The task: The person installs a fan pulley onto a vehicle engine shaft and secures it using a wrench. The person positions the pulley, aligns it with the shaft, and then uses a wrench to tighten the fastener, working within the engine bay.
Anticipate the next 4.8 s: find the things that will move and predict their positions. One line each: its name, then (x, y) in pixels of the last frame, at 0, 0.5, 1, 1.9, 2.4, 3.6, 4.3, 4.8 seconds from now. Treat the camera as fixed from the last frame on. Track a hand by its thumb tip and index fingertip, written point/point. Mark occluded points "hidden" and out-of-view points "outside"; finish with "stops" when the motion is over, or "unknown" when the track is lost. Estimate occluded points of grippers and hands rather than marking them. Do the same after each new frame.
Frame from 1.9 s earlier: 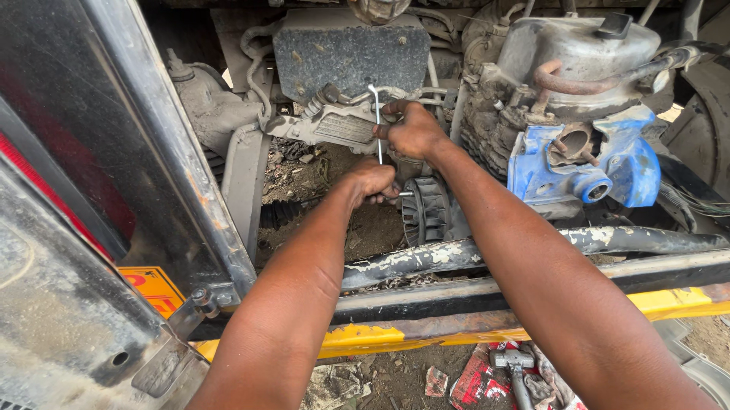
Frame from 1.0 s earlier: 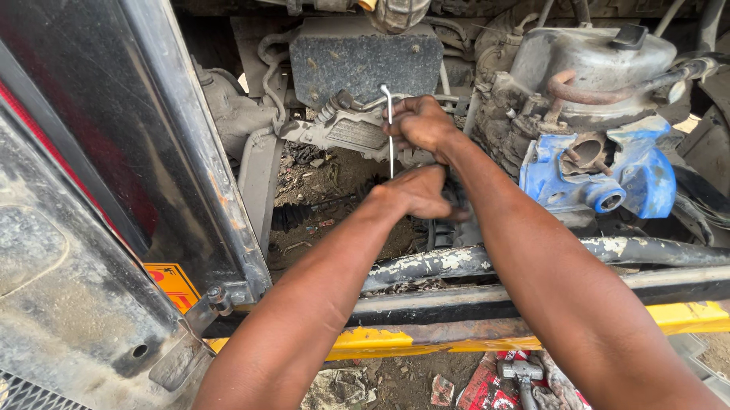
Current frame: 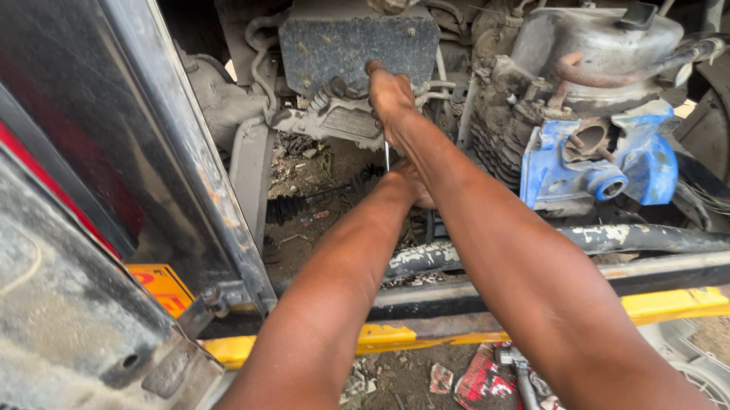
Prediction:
left hand: (436, 206)/(434, 188) (440, 209)/(435, 182) (443, 213)/(437, 183) (387, 196)/(399, 201) (383, 199)/(408, 182) (388, 203)/(410, 183) (392, 183)/(407, 177) (387, 189)/(396, 184)
right hand: (373, 67)/(382, 87) (378, 70)/(384, 108) (370, 124)/(379, 113) (391, 129)/(380, 116) (392, 125)/(381, 112) (376, 123)/(380, 121) (379, 122)/(377, 120) (379, 126)/(381, 114)

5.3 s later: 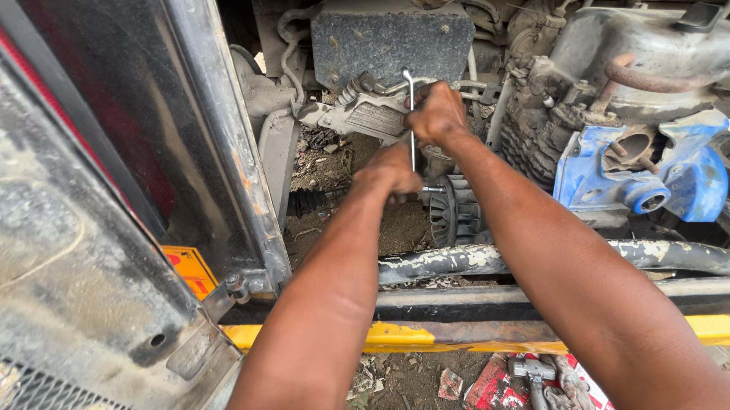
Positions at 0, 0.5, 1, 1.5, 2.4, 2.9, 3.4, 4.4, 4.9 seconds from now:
left hand: (415, 190)/(413, 156) (456, 220)/(454, 204) (466, 221)/(463, 204) (463, 227)/(464, 200) (482, 215)/(483, 191) (490, 179)/(476, 162) (479, 174)/(472, 159) (481, 194)/(470, 181) (477, 182)/(465, 164)
right hand: (414, 121)/(410, 111) (404, 124)/(407, 110) (399, 82)/(394, 102) (417, 59)/(411, 103) (404, 72)/(400, 94) (404, 73)/(397, 101) (403, 66)/(398, 88) (410, 61)/(397, 94) (407, 65)/(401, 86)

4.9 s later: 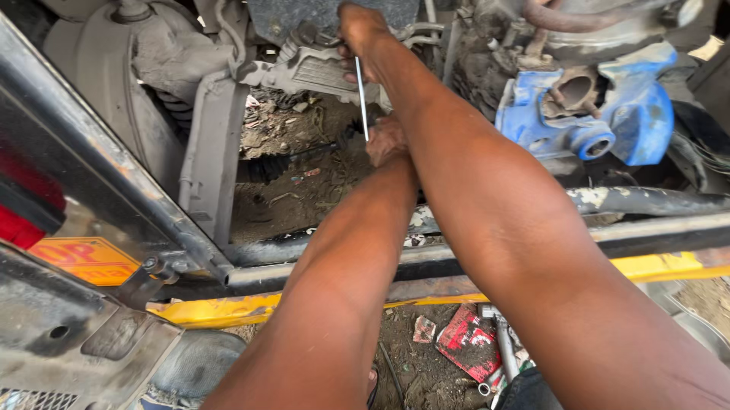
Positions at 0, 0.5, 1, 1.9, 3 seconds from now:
silver ring wrench: (360, 80) (358, 85) (358, 86) (256, 86) hidden
black finned fan pulley: (419, 177) (417, 179) (411, 186) (416, 166) (403, 178)
left hand: (431, 137)/(420, 117) (444, 157)/(441, 133) (438, 163)/(439, 136) (420, 146)/(420, 118) (355, 170)/(352, 142)
right hand: (340, 11)/(338, 36) (339, 7)/(336, 42) (339, 5)/(337, 40) outside/(404, 20) (396, 152)/(376, 144)

